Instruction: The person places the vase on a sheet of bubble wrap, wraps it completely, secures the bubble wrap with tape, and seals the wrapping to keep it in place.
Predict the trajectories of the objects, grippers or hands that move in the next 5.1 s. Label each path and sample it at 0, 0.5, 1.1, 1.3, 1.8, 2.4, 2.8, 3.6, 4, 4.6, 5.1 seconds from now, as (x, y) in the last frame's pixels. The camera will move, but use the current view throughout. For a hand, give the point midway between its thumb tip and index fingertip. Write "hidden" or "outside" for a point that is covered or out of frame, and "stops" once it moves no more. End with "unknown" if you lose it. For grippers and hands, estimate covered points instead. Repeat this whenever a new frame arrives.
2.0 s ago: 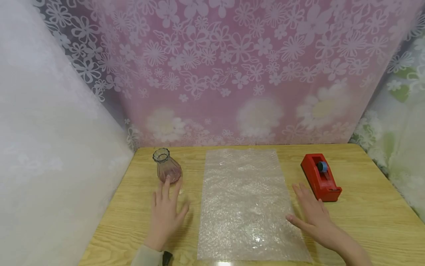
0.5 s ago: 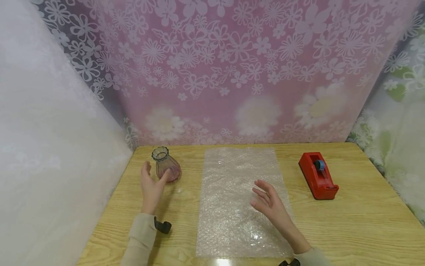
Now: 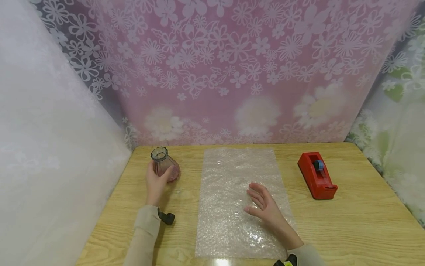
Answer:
purple and blue glass vase: (165, 164) (166, 164) (179, 166) (185, 167) (206, 176) (230, 190) (240, 194) (246, 194) (247, 193) (248, 198) (246, 200)
left hand: (169, 161) (171, 157) (186, 157) (191, 159) (212, 168) (233, 180) (242, 184) (244, 183) (241, 182) (237, 194) (232, 197)
right hand: (253, 195) (254, 195) (255, 194) (255, 194) (255, 193) (258, 191) (255, 198) (261, 194) (266, 191) (271, 190) (264, 193)

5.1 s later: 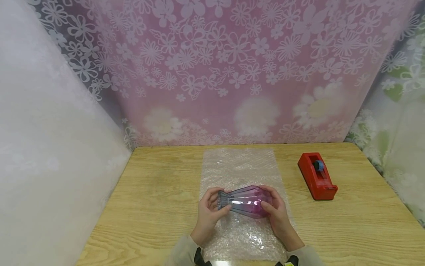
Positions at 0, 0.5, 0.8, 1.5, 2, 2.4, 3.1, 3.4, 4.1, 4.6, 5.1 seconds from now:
purple and blue glass vase: (246, 201) (243, 201) (242, 201) (241, 200) (241, 201) (243, 211) (244, 219) stops
left hand: (231, 197) (229, 198) (229, 198) (228, 199) (227, 199) (228, 208) (230, 219) (230, 219) (233, 220) (254, 233) (254, 235)
right hand: (264, 193) (261, 194) (260, 194) (258, 193) (259, 194) (261, 203) (261, 213) stops

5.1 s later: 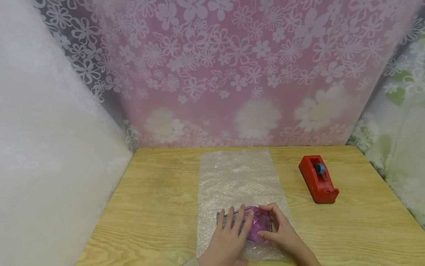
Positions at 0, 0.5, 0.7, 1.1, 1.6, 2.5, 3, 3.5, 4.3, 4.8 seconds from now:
left hand: (255, 238) (255, 232) (254, 230) (252, 223) (251, 222) (261, 222) stops
right hand: (262, 218) (261, 219) (261, 219) (259, 217) (256, 220) (259, 222) (261, 218) (262, 219) (266, 233) (257, 255)

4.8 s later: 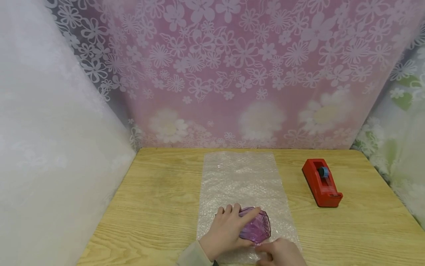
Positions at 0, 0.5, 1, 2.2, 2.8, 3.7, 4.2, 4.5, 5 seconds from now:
right hand: (259, 258) (259, 261) (258, 250) (260, 247) (261, 247) (259, 248) (259, 241) (258, 237) (257, 233)

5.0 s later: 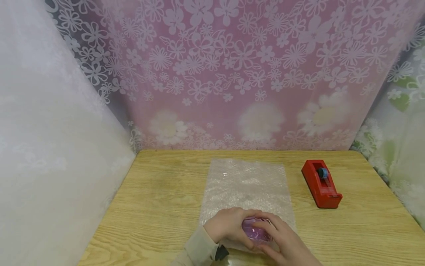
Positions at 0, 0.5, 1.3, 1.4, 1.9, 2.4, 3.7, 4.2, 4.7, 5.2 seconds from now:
left hand: (264, 231) (264, 230) (262, 236) (262, 236) (265, 236) (265, 236) (266, 228) (267, 230) (266, 228) (245, 221)

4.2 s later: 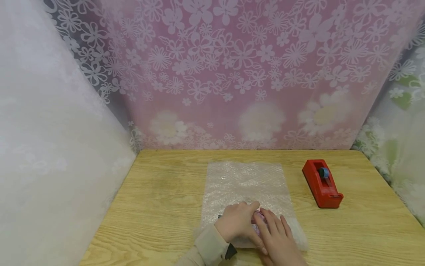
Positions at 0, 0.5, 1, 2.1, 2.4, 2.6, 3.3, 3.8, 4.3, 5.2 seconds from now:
left hand: (267, 230) (266, 228) (246, 221) (233, 221) (238, 218) (240, 225) (254, 231) (252, 218) (252, 223) (246, 218)
right hand: (260, 230) (261, 230) (260, 229) (259, 227) (259, 227) (258, 227) (257, 226) (254, 224) (252, 222) (254, 218)

